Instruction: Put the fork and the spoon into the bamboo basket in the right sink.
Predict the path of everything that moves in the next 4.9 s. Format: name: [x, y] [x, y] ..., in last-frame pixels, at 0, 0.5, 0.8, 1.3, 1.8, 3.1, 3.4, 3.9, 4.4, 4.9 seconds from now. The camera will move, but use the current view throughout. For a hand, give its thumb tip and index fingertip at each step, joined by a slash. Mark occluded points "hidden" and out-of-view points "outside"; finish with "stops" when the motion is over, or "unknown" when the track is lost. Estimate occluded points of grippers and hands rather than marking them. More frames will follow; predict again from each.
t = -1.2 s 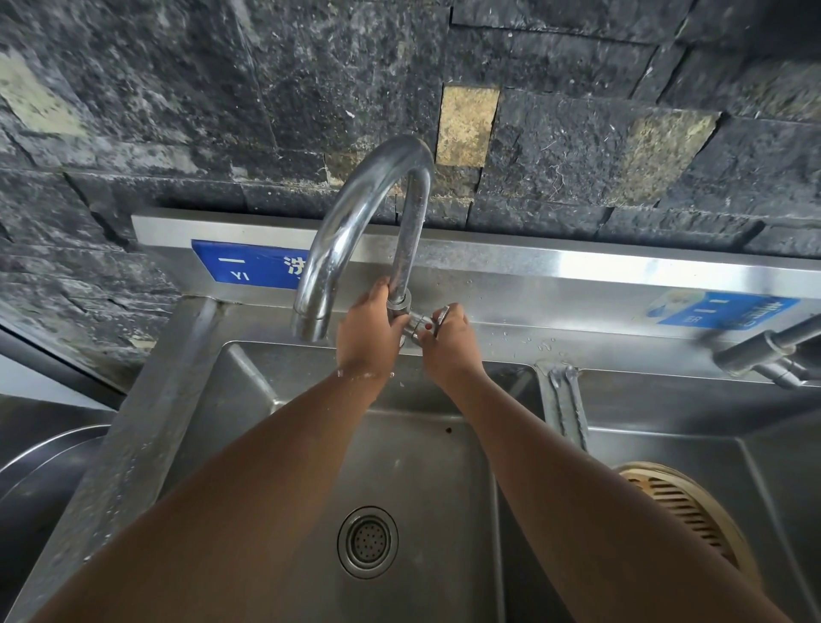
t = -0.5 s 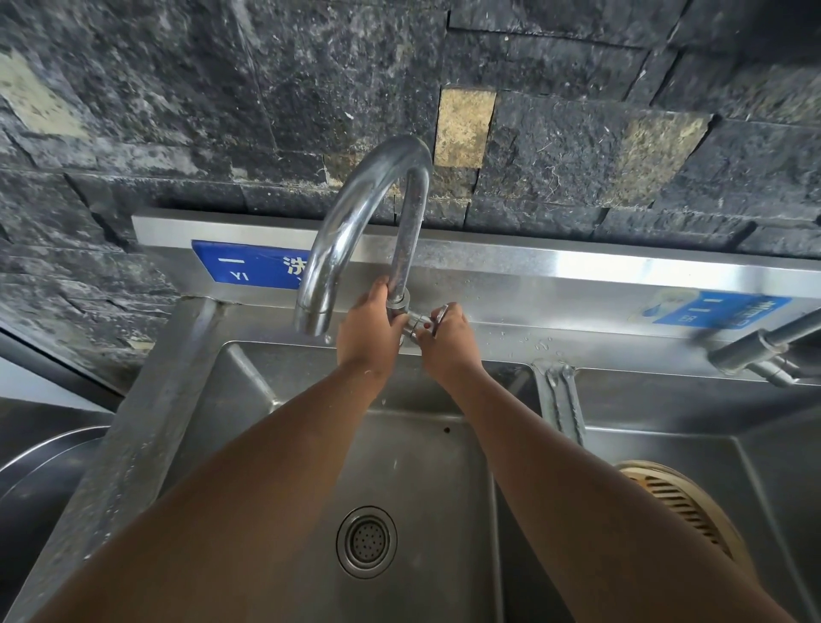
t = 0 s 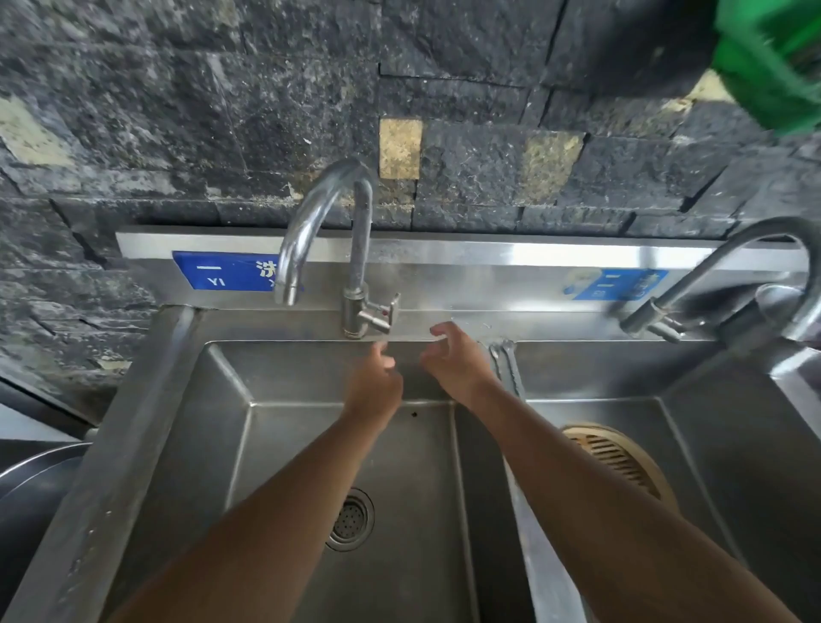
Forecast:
twisted metal bar spoon with fork end: [516, 375] [516, 375] [516, 375] [523, 408] [574, 398] [620, 497] [622, 495] [631, 501] stops
twisted metal bar spoon with fork end: [499, 372] [499, 372] [499, 372] [499, 372] [499, 372] [499, 372] [499, 372] [499, 372] [498, 401] [519, 404]
left hand: [389, 373]/[384, 341] [545, 458]/[481, 429] [557, 479]/[494, 448] [551, 478]/[493, 448] [548, 476]/[491, 449] [546, 479]/[511, 471] [547, 477]/[517, 471] [547, 477]/[506, 463] [547, 476]/[491, 445] [547, 477]/[489, 447]
right hand: [424, 357]/[428, 333] [540, 406]/[537, 412] [521, 409]/[532, 419] [533, 403]/[539, 414] [581, 404]/[577, 417] [624, 504]/[620, 512] [623, 501]/[623, 512] [604, 467]/[606, 471] [501, 396]/[517, 400] [514, 395]/[533, 412]

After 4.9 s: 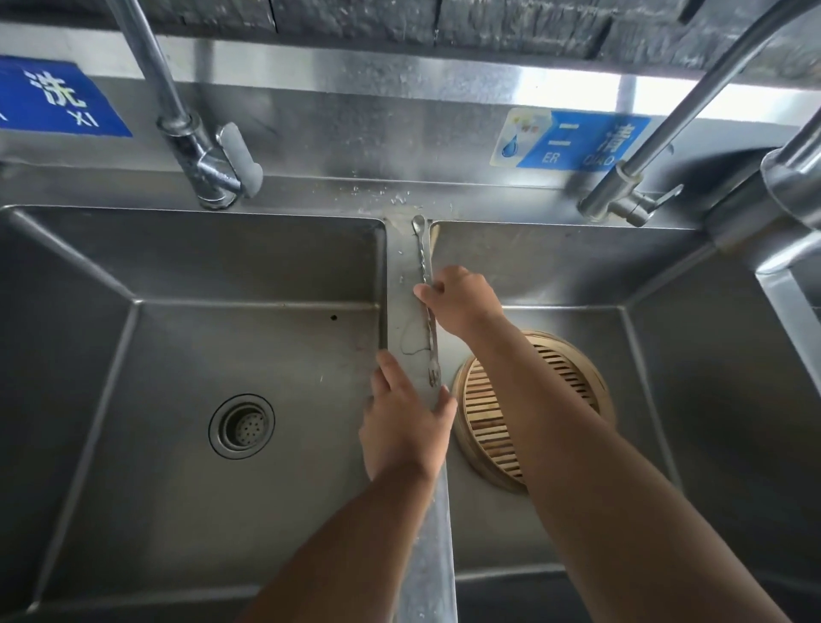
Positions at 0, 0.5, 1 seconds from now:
twisted metal bar spoon with fork end: [427, 299] [474, 315] [532, 395]
left hand: [442, 385]/[376, 348] [443, 384]/[385, 359] [443, 382]/[392, 363]
right hand: [421, 288]/[440, 308] [470, 308]/[480, 327] [527, 381]/[529, 397]

